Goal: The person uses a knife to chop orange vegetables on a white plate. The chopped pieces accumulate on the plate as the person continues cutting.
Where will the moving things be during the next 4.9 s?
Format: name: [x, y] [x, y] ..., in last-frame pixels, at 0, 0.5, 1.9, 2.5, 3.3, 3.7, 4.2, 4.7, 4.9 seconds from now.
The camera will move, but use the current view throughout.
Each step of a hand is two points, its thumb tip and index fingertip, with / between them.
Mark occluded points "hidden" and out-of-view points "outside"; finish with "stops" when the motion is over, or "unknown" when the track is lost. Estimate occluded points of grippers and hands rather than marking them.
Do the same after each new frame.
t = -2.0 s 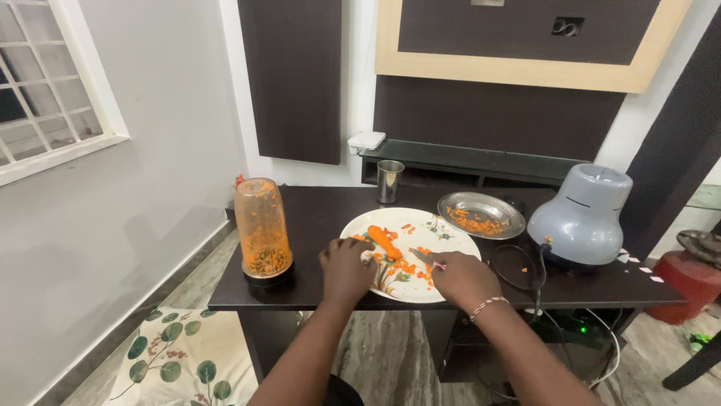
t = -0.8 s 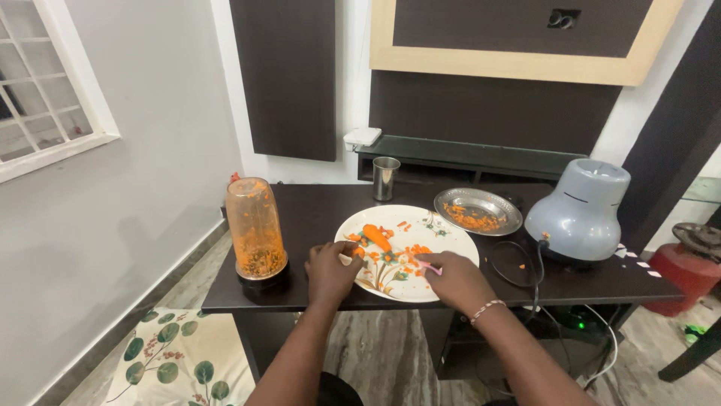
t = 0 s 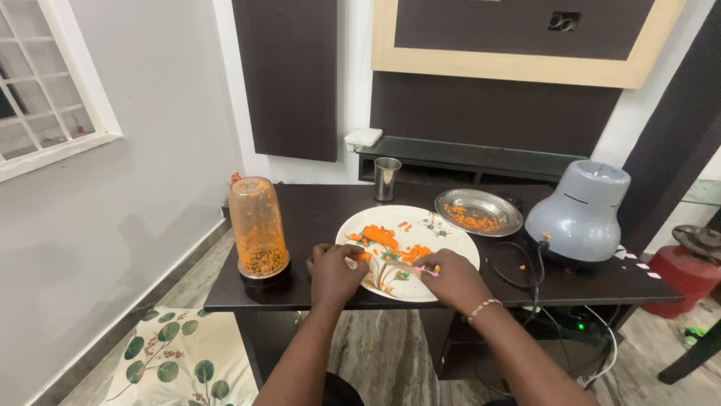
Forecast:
small knife with pink handle: [410, 268] [429, 276] [403, 265] [389, 268] [390, 265] [385, 268] [384, 274] [404, 268] [412, 262]
small carrot piece: [365, 257] [373, 259] [374, 267] [376, 267] [376, 266] [375, 266] [377, 266] [384, 260] [384, 260]
left hand: [365, 263]/[360, 254] [371, 266]/[370, 256] [376, 275]/[373, 258] [376, 273]/[368, 267] [373, 271]/[367, 266] [370, 271]/[366, 264] [372, 271]/[365, 263] [369, 270]/[367, 253] [374, 269]/[372, 255]
right hand: [422, 274]/[419, 268] [442, 282]/[437, 272] [412, 272]/[407, 259] [398, 279]/[393, 267] [400, 277]/[390, 262] [398, 283]/[384, 264] [400, 288]/[381, 273] [416, 278]/[411, 273] [429, 274]/[422, 262]

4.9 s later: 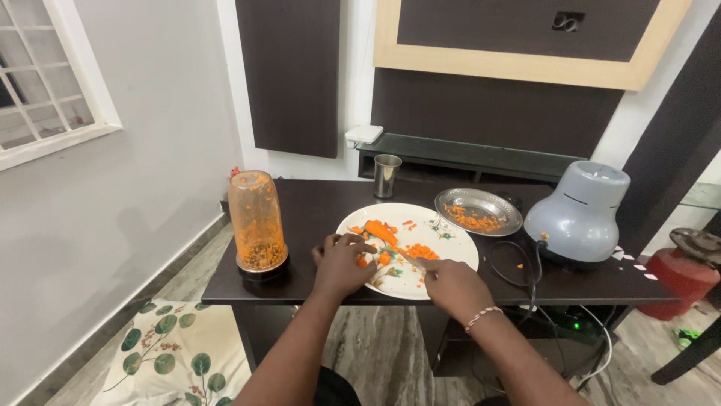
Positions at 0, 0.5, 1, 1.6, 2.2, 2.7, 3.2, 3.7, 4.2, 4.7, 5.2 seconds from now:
small knife with pink handle: [412, 262] [404, 264] [404, 263] [402, 261] [398, 265] [394, 271] [404, 263] [407, 262] [411, 259] [403, 266] [399, 269]
left hand: [374, 268]/[372, 254] [378, 271]/[377, 269] [383, 269]/[380, 263] [383, 268]/[378, 266] [383, 269]/[377, 267] [385, 268]/[375, 264] [382, 269]/[377, 265] [386, 266]/[381, 264] [386, 273]/[385, 263] [384, 269]/[383, 268] [385, 272]/[381, 270]
right hand: [429, 274]/[422, 262] [419, 277]/[413, 267] [421, 278]/[415, 268] [414, 274]/[408, 264] [410, 282]/[398, 268] [410, 286]/[397, 274] [414, 276]/[413, 270] [416, 271]/[412, 262] [423, 271]/[419, 263] [412, 278]/[407, 268] [410, 285]/[398, 274]

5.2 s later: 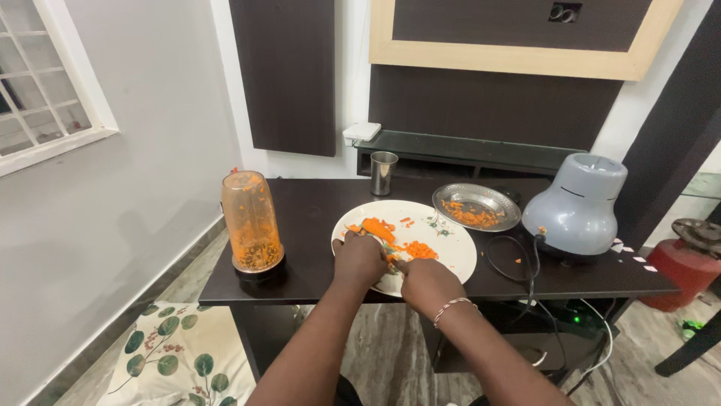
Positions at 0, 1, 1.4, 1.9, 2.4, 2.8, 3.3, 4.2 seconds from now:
small knife with pink handle: [397, 263] [414, 257] [417, 259] [413, 260] [408, 267] [409, 265] [412, 262] [421, 260]
left hand: [384, 266]/[379, 264] [375, 253]/[381, 237] [391, 262]/[389, 260] [389, 259]/[389, 260] [390, 257]/[383, 257] [388, 256]/[384, 259] [387, 256]/[384, 259] [380, 252]/[388, 250]
right hand: [408, 279]/[396, 268] [423, 267]/[420, 257] [426, 270]/[424, 264] [425, 272]/[418, 261] [423, 282]/[411, 272] [419, 277]/[417, 276] [423, 272]/[416, 264] [432, 268]/[424, 260]

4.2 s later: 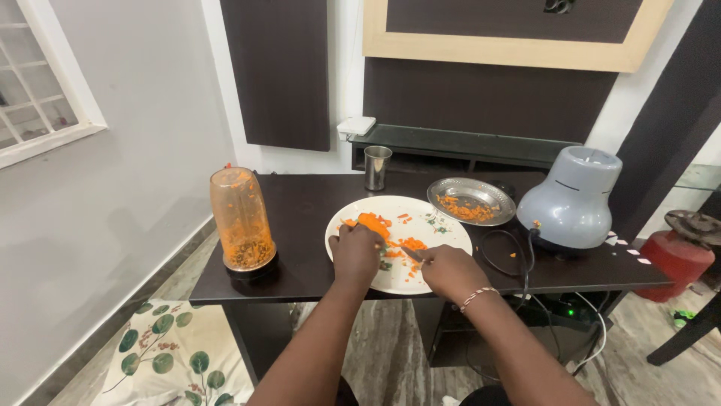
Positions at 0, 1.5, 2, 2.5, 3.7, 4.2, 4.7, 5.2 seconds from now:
small knife with pink handle: [415, 255] [402, 257] [390, 260] [397, 252] [385, 260] [386, 263] [401, 265] [403, 266]
small carrot piece: [390, 254] [377, 254] [377, 256] [378, 253] [373, 258] [372, 256] [384, 257] [382, 257]
left hand: [374, 248]/[381, 246] [370, 254]/[372, 251] [368, 253]/[371, 253] [368, 253]/[371, 253] [365, 253]/[369, 256] [367, 251]/[370, 253] [385, 267]/[379, 256] [374, 261]/[376, 259]
right hand: [426, 263]/[417, 256] [412, 267]/[407, 260] [404, 272]/[389, 262] [404, 265]/[402, 257] [396, 271]/[390, 263] [399, 273]/[389, 266] [414, 278]/[405, 271] [417, 272]/[407, 265]

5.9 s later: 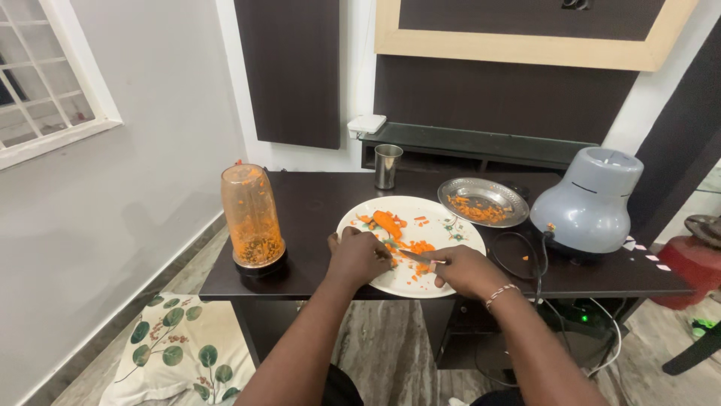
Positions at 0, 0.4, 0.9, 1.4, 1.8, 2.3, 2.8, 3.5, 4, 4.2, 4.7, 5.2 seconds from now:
small knife with pink handle: [420, 258] [424, 256] [406, 264] [411, 269] [408, 266] [407, 269] [423, 261] [425, 258] [407, 262] [395, 262] stops
left hand: [387, 266]/[386, 260] [389, 266]/[389, 262] [392, 263]/[387, 261] [389, 260]/[387, 259] [388, 257]/[385, 259] [384, 259]/[387, 263] [386, 261]/[389, 245] [387, 247]/[387, 245] [372, 259]/[369, 260] stops
right hand: [438, 267]/[426, 258] [436, 266]/[432, 258] [419, 278]/[410, 271] [430, 276]/[417, 268] [422, 275]/[413, 266] [424, 281]/[411, 272] [434, 270]/[430, 263] [442, 266]/[423, 252] [414, 269]/[412, 259] [406, 275]/[401, 264] [411, 278]/[401, 270] [403, 274]/[395, 268]

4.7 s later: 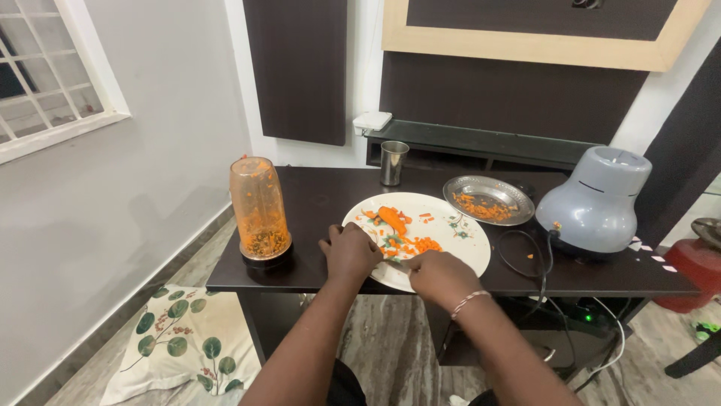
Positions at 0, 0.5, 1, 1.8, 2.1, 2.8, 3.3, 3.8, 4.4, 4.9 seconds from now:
small knife with pink handle: [397, 263] [396, 260] [406, 257] [408, 257] [404, 265] [402, 261] [418, 255] [422, 252] [408, 257] [404, 259]
left hand: [376, 256]/[371, 255] [374, 253]/[371, 253] [379, 252]/[380, 235] [385, 258]/[384, 249] [382, 255]/[380, 254] [383, 252]/[379, 257] [383, 250]/[377, 251] [389, 246]/[385, 236] [384, 244]/[380, 249] [383, 247]/[383, 250]
right hand: [416, 273]/[405, 266] [408, 269]/[400, 264] [421, 265]/[413, 258] [419, 267]/[415, 259] [417, 278]/[409, 268] [415, 272]/[407, 263] [434, 265]/[425, 258] [433, 263]/[430, 256] [418, 269]/[415, 264] [416, 270]/[408, 265]

